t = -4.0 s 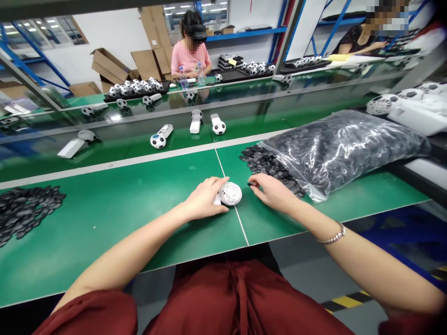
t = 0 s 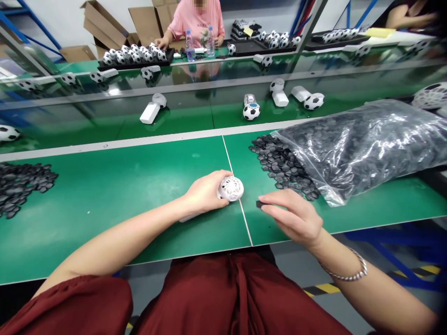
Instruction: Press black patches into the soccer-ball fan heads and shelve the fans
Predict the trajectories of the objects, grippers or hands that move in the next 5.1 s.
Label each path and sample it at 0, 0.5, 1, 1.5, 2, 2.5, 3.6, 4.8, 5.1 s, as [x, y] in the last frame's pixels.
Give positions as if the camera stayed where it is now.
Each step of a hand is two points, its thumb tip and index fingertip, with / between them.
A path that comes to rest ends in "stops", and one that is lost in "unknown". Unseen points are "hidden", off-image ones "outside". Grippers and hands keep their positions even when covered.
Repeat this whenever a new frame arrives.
white soccer-ball handheld fan: [221, 194] [221, 192] [221, 192] [223, 192] [216, 191] [208, 195] [218, 188] [234, 180] [234, 178]
white soccer-ball handheld fan: [153, 109] [153, 109] [153, 109] [153, 109] [153, 109] [208, 99] [170, 160] stops
left hand: [227, 201]/[233, 176] [226, 200]/[232, 175] [235, 204]/[233, 175] [233, 200]/[235, 176] [228, 194]/[236, 165] [212, 117]/[195, 103] [229, 202]/[226, 173] [252, 208]/[256, 181] [247, 208]/[254, 181]
right hand: [268, 210]/[258, 208] [247, 202]/[242, 200] [235, 198]/[236, 200] [236, 196]/[232, 178] [273, 171]/[272, 167] [280, 171]/[274, 170] [250, 189]/[248, 191] [269, 171]/[268, 170] [276, 170]/[270, 168]

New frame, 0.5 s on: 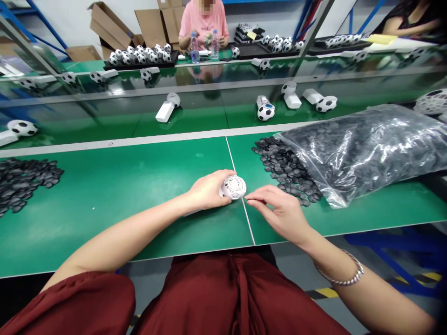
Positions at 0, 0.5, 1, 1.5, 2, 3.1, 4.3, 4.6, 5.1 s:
white soccer-ball handheld fan: [223, 192] [224, 191] [226, 191] [219, 190] [211, 194] [222, 188] [238, 180] [237, 178] [246, 177]
white soccer-ball handheld fan: [168, 108] [168, 108] [168, 108] [168, 108] [213, 100] [175, 159] stops
left hand: [229, 199]/[236, 175] [239, 204]/[237, 175] [237, 199]/[239, 176] [232, 193]/[239, 165] [215, 118]/[199, 104] [233, 201]/[230, 172] [255, 208]/[259, 181] [250, 207]/[257, 181] [245, 203]/[259, 185]
right hand: [251, 201]/[245, 199] [239, 197]/[239, 199] [239, 195]/[236, 178] [276, 172]/[275, 169] [283, 172]/[277, 171] [253, 189]/[251, 191] [272, 172]/[271, 171] [279, 171]/[272, 169] [260, 197]/[258, 197]

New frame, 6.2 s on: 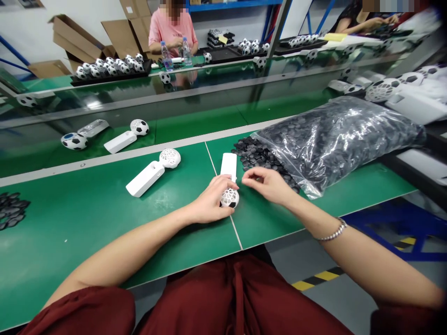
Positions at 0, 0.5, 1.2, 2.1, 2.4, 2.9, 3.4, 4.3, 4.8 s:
white soccer-ball handheld fan: [229, 182] hidden hidden [135, 182] hidden [217, 104] [284, 99] stops
white soccer-ball handheld fan: [153, 173] [153, 173] [153, 173] [153, 173] [153, 173] [161, 165] [196, 180] [204, 196] [205, 196]
left hand: [230, 208]/[238, 191] [207, 198]/[211, 178] [205, 198]/[208, 178] [208, 193]/[209, 181] [201, 188]/[199, 165] [171, 168]/[165, 152] [203, 187]/[198, 165] [216, 206]/[211, 173] [216, 199]/[213, 176]
right hand: [242, 182]/[243, 183] [248, 168]/[240, 165] [215, 189]/[216, 189] [209, 189]/[218, 179] [218, 180]/[211, 167] [227, 121]/[231, 118] [241, 159]/[238, 159] [225, 198]/[224, 200] [218, 197]/[221, 183]

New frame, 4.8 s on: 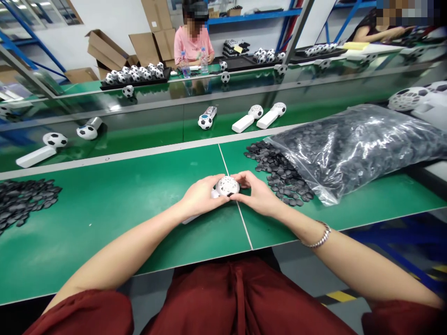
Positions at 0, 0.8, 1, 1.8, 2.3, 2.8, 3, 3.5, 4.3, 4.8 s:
white soccer-ball handheld fan: [218, 194] [213, 186] [212, 186] [212, 185] [211, 182] [212, 179] [212, 178] [212, 179] [214, 177] [209, 177]
left hand: [229, 198]/[226, 177] [212, 192]/[228, 174] [212, 190]/[229, 175] [233, 196]/[230, 179] [225, 203]/[231, 181] [220, 201]/[230, 182] [221, 201]/[230, 183] [223, 202]/[228, 186] [224, 201]/[228, 188] [210, 203]/[213, 180]
right hand: [231, 197]/[234, 182] [261, 170]/[259, 169] [251, 180]/[251, 182] [233, 194]/[232, 182] [247, 154]/[249, 154] [240, 179]/[239, 179] [237, 189]/[233, 188] [231, 194]/[231, 194] [238, 166]/[239, 167] [245, 156]/[244, 156]

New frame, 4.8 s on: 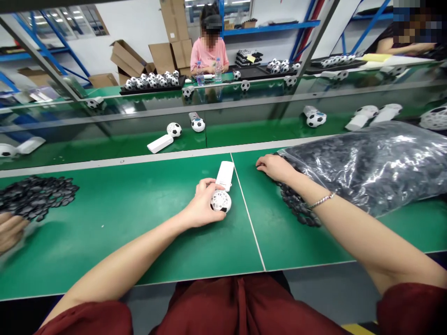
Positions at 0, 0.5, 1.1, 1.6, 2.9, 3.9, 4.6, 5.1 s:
white soccer-ball handheld fan: [223, 188] [226, 196] [225, 194] [225, 191] [184, 120] [243, 131] stops
white soccer-ball handheld fan: [197, 122] [197, 122] [197, 122] [197, 122] [255, 115] [229, 201] [229, 213] [230, 209]
left hand: [222, 214]/[225, 191] [211, 214]/[225, 194] [224, 211]/[225, 192] [222, 207]/[225, 193] [207, 149]/[198, 129] [228, 214]/[225, 189] [241, 219]/[240, 189] [240, 212]/[241, 191]
right hand: [259, 167]/[257, 167] [239, 200]/[234, 201] [226, 205]/[227, 207] [223, 203]/[230, 203] [257, 114]/[261, 111] [267, 173]/[267, 173] [245, 213]/[243, 214] [245, 210]/[244, 194]

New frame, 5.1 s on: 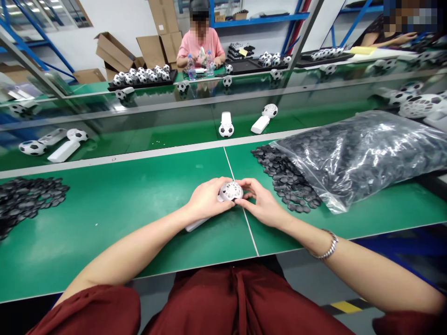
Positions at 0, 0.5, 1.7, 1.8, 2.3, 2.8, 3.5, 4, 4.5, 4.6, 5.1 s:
white soccer-ball handheld fan: [221, 198] [221, 199] [210, 194] [210, 191] [207, 190] [209, 190] [222, 188] [221, 187] [221, 185] stops
left hand: [233, 203]/[234, 183] [230, 206]/[233, 182] [209, 197]/[230, 181] [208, 196]/[232, 185] [231, 206]/[228, 183] [232, 208]/[229, 184] [219, 211]/[236, 196] [227, 215]/[233, 188] [231, 212]/[233, 190] stops
right hand: [237, 201]/[237, 186] [252, 153]/[250, 154] [244, 192]/[243, 193] [241, 197]/[240, 196] [232, 202]/[234, 202] [239, 194]/[242, 189] [247, 198]/[245, 199] [241, 205]/[239, 207] [232, 204]/[235, 205] [231, 205]/[236, 205] [257, 161]/[257, 160]

